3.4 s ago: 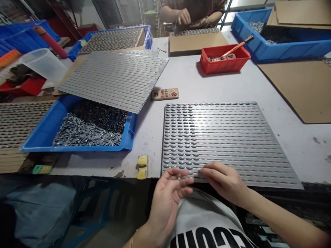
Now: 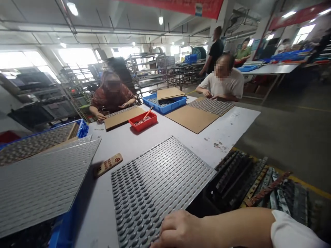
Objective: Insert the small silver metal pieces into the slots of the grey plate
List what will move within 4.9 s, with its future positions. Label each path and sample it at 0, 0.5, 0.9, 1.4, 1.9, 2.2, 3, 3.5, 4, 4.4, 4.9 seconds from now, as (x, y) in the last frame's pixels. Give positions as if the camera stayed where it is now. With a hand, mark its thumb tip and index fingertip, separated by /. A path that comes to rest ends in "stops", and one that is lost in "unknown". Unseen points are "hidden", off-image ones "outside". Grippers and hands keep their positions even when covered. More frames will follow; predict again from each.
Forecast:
right hand: outside (163, 245)/(160, 243) (172, 224)/(168, 230) (170, 234)/(166, 239) (170, 233)/(167, 240) (170, 234)/(163, 238) (166, 204)/(158, 209) (176, 228)/(170, 234) (176, 230)/(171, 237) (177, 221)/(170, 220) (179, 215)/(173, 213)

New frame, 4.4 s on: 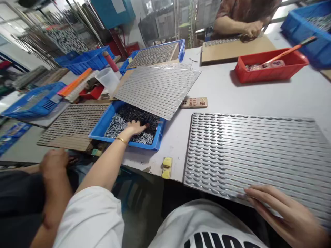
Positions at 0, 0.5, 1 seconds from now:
left hand: (149, 123)/(139, 121) (154, 134)/(147, 131) (140, 118)/(138, 119)
right hand: (253, 201)/(244, 192) (261, 201)/(253, 192) (268, 204)/(260, 195)

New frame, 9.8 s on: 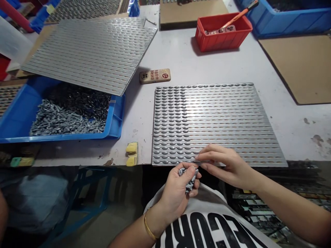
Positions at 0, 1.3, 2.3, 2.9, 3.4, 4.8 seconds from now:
handful of small silver metal pieces: (189, 179) (190, 180) (188, 176) (192, 175) (188, 175) (188, 169)
left hand: (195, 166)/(195, 169) (194, 164)/(194, 167) (194, 162)/(191, 165) (194, 156)/(197, 162) (187, 155)/(192, 158) (190, 154)/(195, 153)
right hand: (204, 163)/(195, 161) (200, 151)/(193, 151) (202, 155)/(195, 153) (207, 162)/(198, 161) (200, 146)/(194, 147) (200, 138)/(196, 138)

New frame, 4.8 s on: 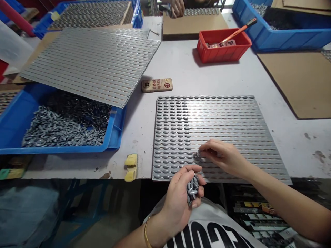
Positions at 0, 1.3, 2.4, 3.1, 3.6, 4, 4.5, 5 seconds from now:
handful of small silver metal pieces: (192, 188) (192, 190) (189, 189) (187, 184) (189, 178) (190, 179) (193, 174) (194, 166)
left hand: (194, 172)/(199, 170) (196, 174)/(199, 173) (194, 173)/(194, 174) (195, 169)/(193, 169) (190, 161)/(194, 158) (192, 163)/(192, 162) (192, 155)/(196, 153) (192, 150)/(199, 151)
right hand: (204, 153)/(200, 153) (199, 153)/(198, 156) (204, 150)/(194, 148) (205, 171)/(197, 168) (205, 152)/(200, 153) (201, 145)/(195, 146) (198, 163)/(194, 166) (203, 157)/(194, 156)

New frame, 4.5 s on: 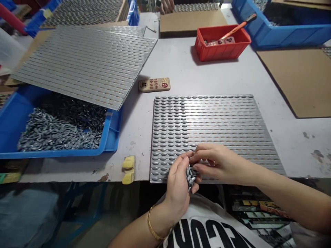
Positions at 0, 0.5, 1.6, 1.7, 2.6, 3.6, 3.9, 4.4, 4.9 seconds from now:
handful of small silver metal pieces: (190, 176) (191, 169) (191, 165) (191, 166) (182, 166) (189, 164) (190, 163) (182, 162) (182, 163)
small oval silver metal piece: hidden hidden hidden hidden hidden (196, 147) (197, 148) (192, 137) (191, 137)
left hand: (189, 157)/(194, 155) (190, 152)/(197, 153) (196, 149)/(196, 154) (197, 150)/(196, 155) (181, 149)/(188, 152) (192, 145)/(194, 150) (194, 146)/(194, 151) (181, 147)/(190, 149) (178, 144)/(188, 149)
right hand: (196, 166)/(192, 169) (200, 159)/(192, 158) (204, 150)/(198, 153) (206, 152)/(198, 153) (198, 143)/(191, 143) (198, 149)/(196, 149) (199, 150)/(199, 152) (200, 140)/(195, 141) (193, 137)/(193, 140)

